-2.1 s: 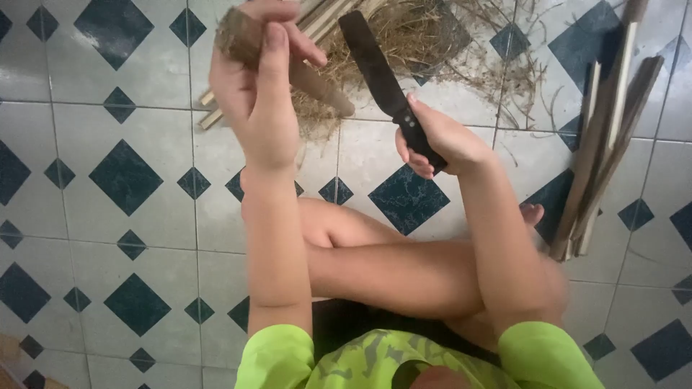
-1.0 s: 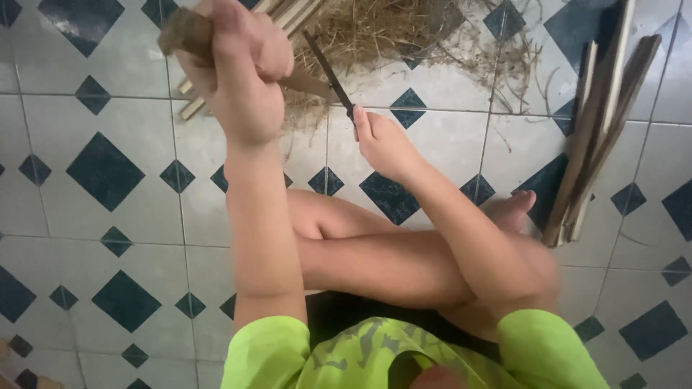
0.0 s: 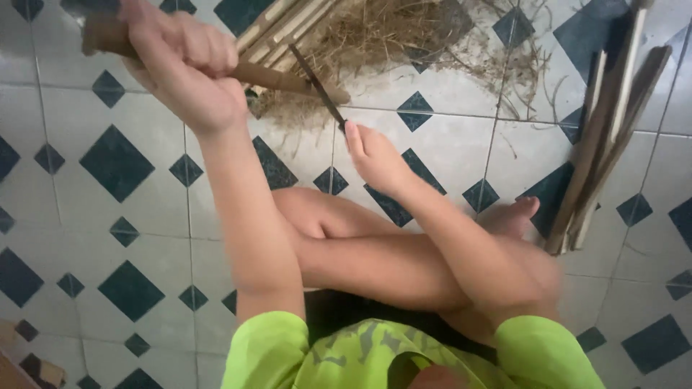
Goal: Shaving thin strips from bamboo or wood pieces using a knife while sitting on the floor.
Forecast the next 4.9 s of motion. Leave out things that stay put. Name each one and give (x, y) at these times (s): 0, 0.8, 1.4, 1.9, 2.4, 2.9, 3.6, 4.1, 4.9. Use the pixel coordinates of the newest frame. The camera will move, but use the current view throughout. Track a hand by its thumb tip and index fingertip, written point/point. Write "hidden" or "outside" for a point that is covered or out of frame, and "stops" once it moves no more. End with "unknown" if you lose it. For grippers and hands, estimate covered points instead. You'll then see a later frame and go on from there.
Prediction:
split bamboo strip: (240, 71) (238, 89) (247, 97) (261, 101) (264, 104) (271, 104) (262, 103) (261, 102) (259, 97)
black-handled knife: (329, 104) (341, 105) (320, 105) (323, 107) (325, 116) (327, 120) (327, 111) (330, 118) (334, 120)
left hand: (138, 28)/(176, 59) (85, 127)/(186, 98) (146, 43)/(201, 123) (178, 44)/(212, 124) (181, 49)/(210, 131) (173, 46)/(208, 127) (132, 51)/(192, 126) (120, 59)/(190, 120) (124, 58)/(196, 112)
right hand: (350, 127)/(355, 155) (362, 120)/(365, 150) (348, 123)/(352, 154) (347, 131)/(355, 159) (347, 145)/(359, 159) (345, 150)/(356, 168) (347, 132)/(356, 155) (346, 136)/(357, 158) (350, 138)/(353, 155)

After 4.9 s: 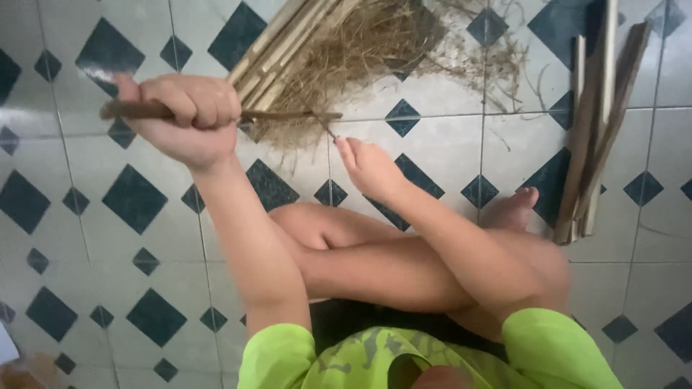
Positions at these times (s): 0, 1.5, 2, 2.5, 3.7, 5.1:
split bamboo strip: (238, 113) (232, 98) (253, 122) (255, 133) (247, 125) (243, 122)
black-handled knife: (325, 128) (354, 95) (319, 116) (319, 129) (319, 118) (326, 114)
left hand: (111, 92)/(181, 132) (107, 131)/(190, 90) (180, 157)/(225, 119) (161, 178)/(219, 138) (145, 174)/(191, 125) (143, 166)/(190, 120)
right hand: (341, 143)/(347, 160) (366, 109)/(381, 133) (336, 135)/(344, 152) (332, 139)/(341, 164) (335, 134)/(352, 149) (345, 123)/(357, 146)

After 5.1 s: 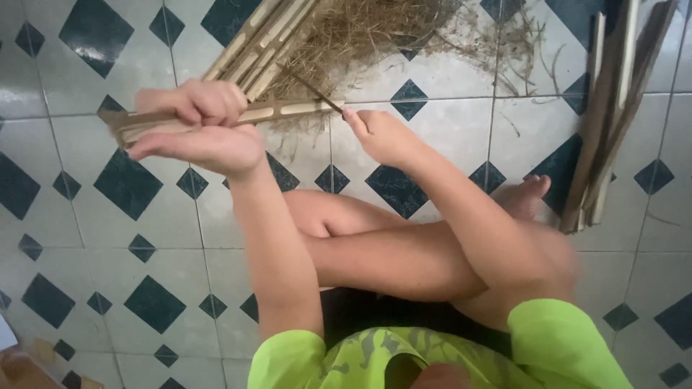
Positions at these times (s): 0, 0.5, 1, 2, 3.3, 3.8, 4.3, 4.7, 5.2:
split bamboo strip: (243, 115) (244, 117) (239, 114) (231, 110) (233, 105) (229, 93) (240, 95) (245, 105) (254, 125)
black-handled knife: (330, 103) (328, 113) (343, 106) (363, 109) (332, 111) (305, 105) (317, 111) (327, 110) (316, 122)
left hand: (138, 165)/(187, 114) (140, 161)/(189, 112) (137, 162)/(188, 113) (125, 156)/(178, 106) (138, 143)/(186, 96) (174, 73)/(163, 56) (186, 77)/(182, 59) (178, 104)/(93, 104) (190, 129)/(202, 117)
right hand: (350, 112)/(361, 136) (345, 123)/(357, 146) (357, 116)/(373, 137) (377, 117)/(402, 136) (341, 122)/(355, 139) (330, 128)/(331, 150) (336, 136)/(352, 152) (341, 126)/(349, 146) (330, 131)/(334, 150)

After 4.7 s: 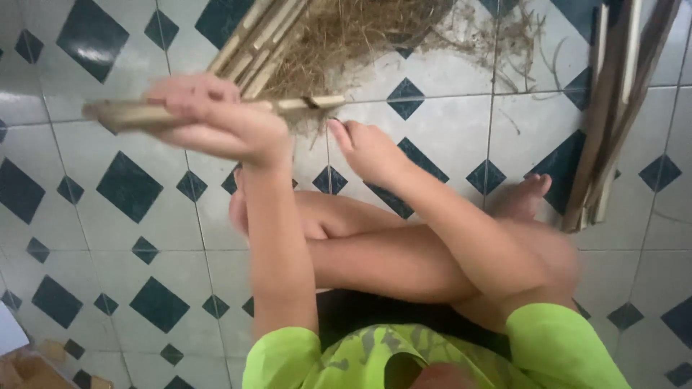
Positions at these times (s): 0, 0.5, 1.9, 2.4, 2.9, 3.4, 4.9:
split bamboo strip: (232, 108) (241, 128) (231, 117) (218, 109) (223, 98) (239, 114) (243, 123)
black-handled knife: (320, 110) (310, 123) (305, 110) (345, 118) (372, 70) (325, 111) (303, 120)
left hand: (164, 109)/(80, 111) (176, 134)/(189, 122) (143, 123)/(154, 103) (129, 142)/(167, 99) (198, 76)/(194, 72) (198, 100)/(184, 96) (199, 107)/(199, 118)
right hand: (334, 126)/(344, 146) (323, 132)/(330, 151) (328, 130)/(340, 155) (351, 127)/(372, 148) (376, 76)/(382, 103) (337, 121)/(342, 141) (318, 133)/(327, 157)

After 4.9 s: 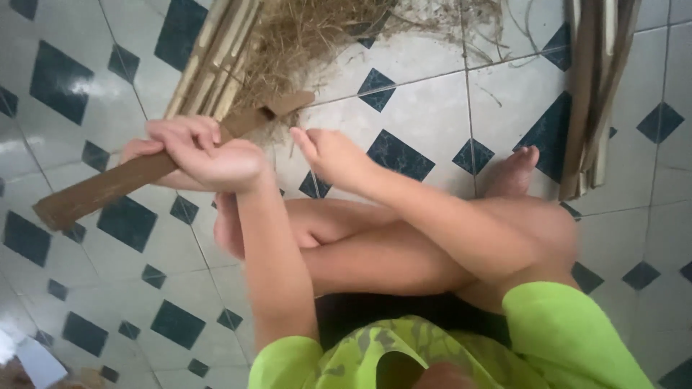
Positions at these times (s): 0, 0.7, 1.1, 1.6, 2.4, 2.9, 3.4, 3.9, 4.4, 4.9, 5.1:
left hand: (156, 131)/(158, 142) (150, 137)/(149, 146) (144, 129)/(144, 143) (148, 128)/(157, 142) (140, 133)/(139, 139) (149, 131)/(143, 138) (146, 134)/(147, 142) (142, 139)/(143, 145) (151, 136)/(149, 139) (156, 131)/(159, 136) (160, 136)/(149, 147)
right hand: (297, 134)/(311, 157) (299, 142)/(314, 160) (303, 125)/(318, 149) (299, 128)/(311, 156) (300, 129)/(316, 153) (293, 137)/(311, 156) (298, 137)/(316, 157) (294, 137)/(313, 155) (290, 145)/(308, 161) (294, 140)/(304, 151) (288, 149)/(303, 161)

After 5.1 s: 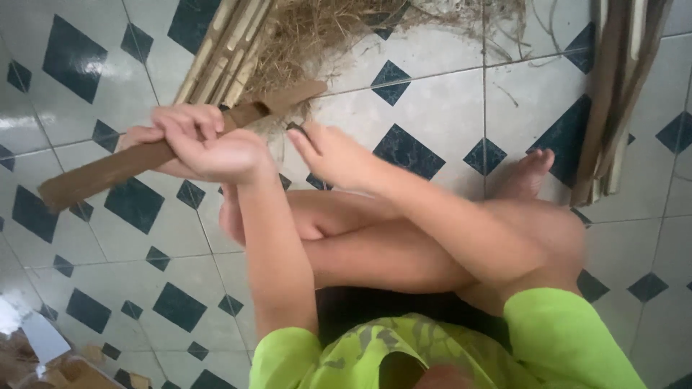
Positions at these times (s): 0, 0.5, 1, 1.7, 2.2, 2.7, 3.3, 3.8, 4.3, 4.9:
split bamboo strip: (211, 128) (212, 127) (202, 119) (209, 114) (211, 111) (211, 113) (202, 115) (197, 103) (208, 77) (180, 105)
black-handled knife: (281, 119) (318, 99) (302, 109) (292, 107) (313, 97) (318, 104) (345, 88) (326, 65) (334, 70) (300, 88)
left hand: (164, 119)/(152, 130) (169, 118)/(160, 125) (156, 104)/(138, 115) (145, 107)/(129, 117) (144, 102)/(143, 120) (149, 100)/(148, 112) (152, 90)/(156, 110) (128, 126)/(169, 86) (176, 44)/(165, 29) (152, 67)/(172, 100)
right hand: (294, 137)/(309, 150) (326, 113)/(342, 129) (310, 126)/(323, 137) (302, 119)/(324, 144) (318, 108)/(338, 126) (322, 117)/(340, 137) (355, 103)/(374, 118) (333, 87)/(344, 91) (336, 87)/(344, 98) (320, 111)/(321, 131)

